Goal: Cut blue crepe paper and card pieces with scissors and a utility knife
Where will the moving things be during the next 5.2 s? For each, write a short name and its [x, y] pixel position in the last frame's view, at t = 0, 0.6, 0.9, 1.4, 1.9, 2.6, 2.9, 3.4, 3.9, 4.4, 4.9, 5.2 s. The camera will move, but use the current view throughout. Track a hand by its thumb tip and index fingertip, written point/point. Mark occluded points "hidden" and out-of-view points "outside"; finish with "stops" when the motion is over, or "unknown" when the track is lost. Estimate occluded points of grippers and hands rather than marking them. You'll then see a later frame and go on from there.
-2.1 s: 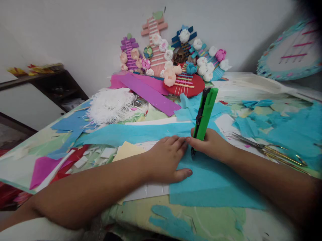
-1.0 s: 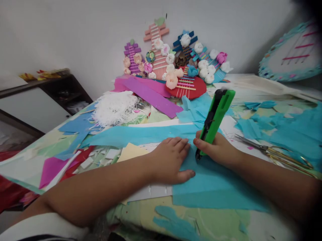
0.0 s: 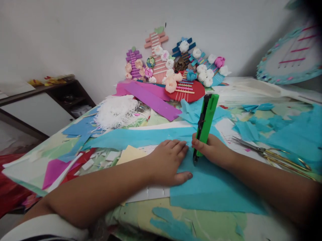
green utility knife: [205, 126] [204, 126] [200, 128] [208, 124] [201, 129] [207, 139] [204, 126] [199, 133] [201, 128] [204, 126] [222, 129] [220, 135]
left hand: [192, 177]/[188, 148] [192, 177]/[188, 148] [192, 177]/[189, 151] [192, 178]/[188, 149] [192, 177]/[189, 149] [191, 175]/[189, 154] [192, 176]/[188, 149] [192, 177]/[188, 153] [192, 177]/[189, 150] [192, 176]/[188, 149] [193, 177]/[188, 147] [195, 185]/[191, 149]
right hand: [188, 142]/[196, 150] [188, 141]/[194, 149] [185, 149]/[191, 154] [189, 143]/[197, 151] [185, 151]/[195, 155] [184, 161]/[193, 162] [187, 142]/[192, 151] [186, 158]/[191, 161] [186, 150]/[193, 156] [186, 148]/[196, 155] [194, 153]/[199, 158] [194, 155]/[200, 162]

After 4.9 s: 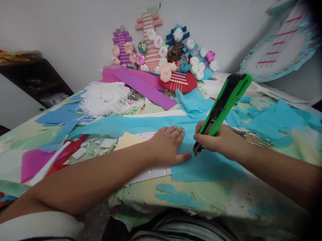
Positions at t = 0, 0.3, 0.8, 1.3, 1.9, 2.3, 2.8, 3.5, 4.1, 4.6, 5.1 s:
green utility knife: [220, 111] [216, 118] [217, 120] [215, 119] [213, 120] [210, 119] [205, 123] [211, 120] [218, 118] [214, 121] [212, 120]
right hand: [194, 134]/[198, 138] [193, 137]/[198, 143] [190, 145]/[199, 148] [192, 142]/[200, 147] [191, 142]/[199, 148] [191, 141]/[197, 147] [188, 145]/[193, 149] [192, 138]/[199, 145] [192, 140]/[200, 146] [191, 146]/[200, 151] [192, 140]/[200, 148]

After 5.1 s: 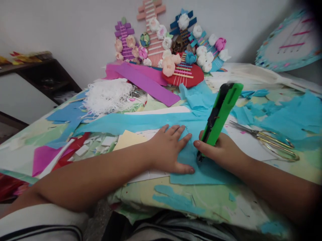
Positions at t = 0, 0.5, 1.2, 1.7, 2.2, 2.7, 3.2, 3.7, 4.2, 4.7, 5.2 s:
green utility knife: [218, 119] [217, 122] [220, 120] [212, 123] [211, 122] [214, 120] [216, 121] [223, 120] [225, 125] [232, 117] [247, 115]
right hand: [194, 141]/[203, 150] [193, 147]/[202, 154] [195, 146]/[205, 154] [192, 153]/[203, 159] [191, 146]/[199, 153] [192, 147]/[198, 153] [192, 152]/[204, 157] [194, 155]/[207, 159] [191, 159]/[204, 160] [210, 126]/[213, 136] [209, 127]/[204, 124]

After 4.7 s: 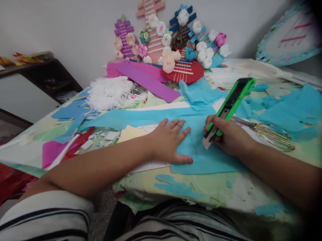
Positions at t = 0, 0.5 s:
green utility knife: [228, 109] [242, 106]
right hand: [208, 118]/[211, 128] [207, 119]/[203, 117]

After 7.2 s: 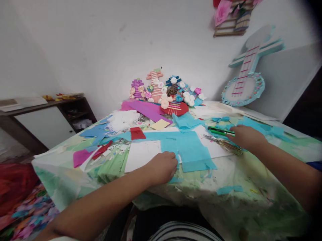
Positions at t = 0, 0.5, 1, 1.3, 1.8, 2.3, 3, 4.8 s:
green utility knife: [225, 133] [210, 129] stops
gold-handled scissors: [224, 143] [222, 142] [217, 132] [203, 129] [188, 136] [186, 137] hidden [178, 121]
blue crepe paper sheet: [173, 147] [176, 138] [170, 129] [169, 129] [167, 130] [165, 125] [168, 124] [168, 130]
left hand: [177, 167]/[172, 169] [173, 132]/[176, 129] [171, 113]/[173, 112] [167, 116]/[166, 115] [163, 118]/[162, 117] [162, 110]/[163, 109] [168, 107]/[170, 107] [162, 135]/[161, 136]
right hand: [227, 137]/[230, 138] [223, 146]/[227, 150] [220, 135]/[223, 134] [202, 139]/[207, 132] [188, 144]/[193, 140] [189, 146]/[192, 140] unknown

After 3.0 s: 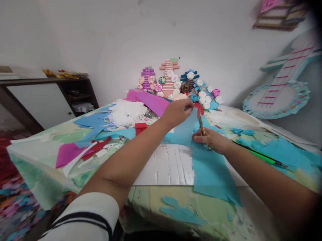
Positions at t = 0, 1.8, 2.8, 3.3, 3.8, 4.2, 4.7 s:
gold-handled scissors: hidden [198, 127] [198, 128] [200, 128] [216, 123] [210, 141] [202, 140]
blue crepe paper sheet: [186, 129] [181, 136] [182, 137] [183, 137] [181, 133] stops
left hand: [190, 108]/[194, 108] [174, 141]/[171, 142] [176, 141]/[174, 142] [178, 142]/[174, 143] [177, 136]/[179, 135] [177, 135]/[178, 132] [176, 134]/[177, 132]

